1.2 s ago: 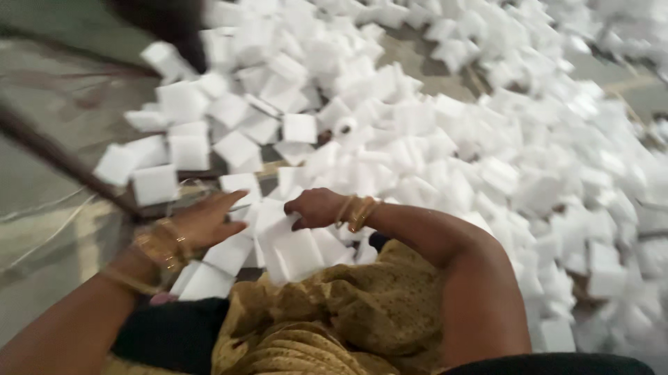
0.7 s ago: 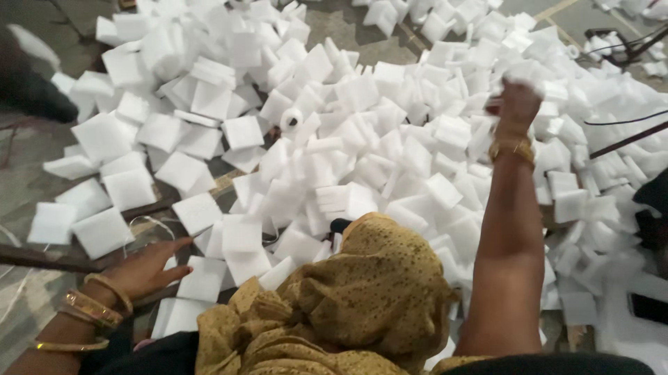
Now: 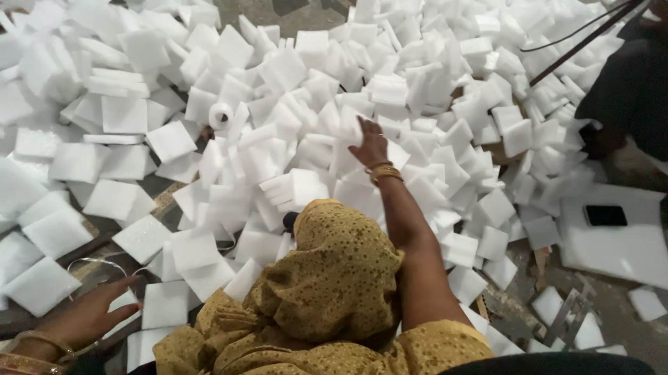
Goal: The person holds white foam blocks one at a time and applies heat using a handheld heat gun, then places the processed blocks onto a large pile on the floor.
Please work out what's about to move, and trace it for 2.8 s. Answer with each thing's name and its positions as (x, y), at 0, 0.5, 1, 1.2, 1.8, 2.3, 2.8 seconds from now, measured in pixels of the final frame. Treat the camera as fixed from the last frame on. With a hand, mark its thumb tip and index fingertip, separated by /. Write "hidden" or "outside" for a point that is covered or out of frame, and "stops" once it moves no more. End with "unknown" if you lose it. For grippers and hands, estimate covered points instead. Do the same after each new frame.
white square foam block: hidden (398, 176) (401, 202) (396, 200) hidden hidden hidden
left hand: (138, 308)/(135, 282) (131, 302)/(129, 277) (129, 304)/(128, 279) (128, 304)/(127, 278) (129, 318)/(125, 294) (133, 323)/(130, 298) (133, 312)/(132, 283)
right hand: (351, 148)/(361, 118) (367, 167)/(365, 142) (408, 226)/(412, 203) (401, 223)/(409, 204) (368, 143)/(367, 141) (382, 164)/(377, 146) (375, 150)/(368, 138)

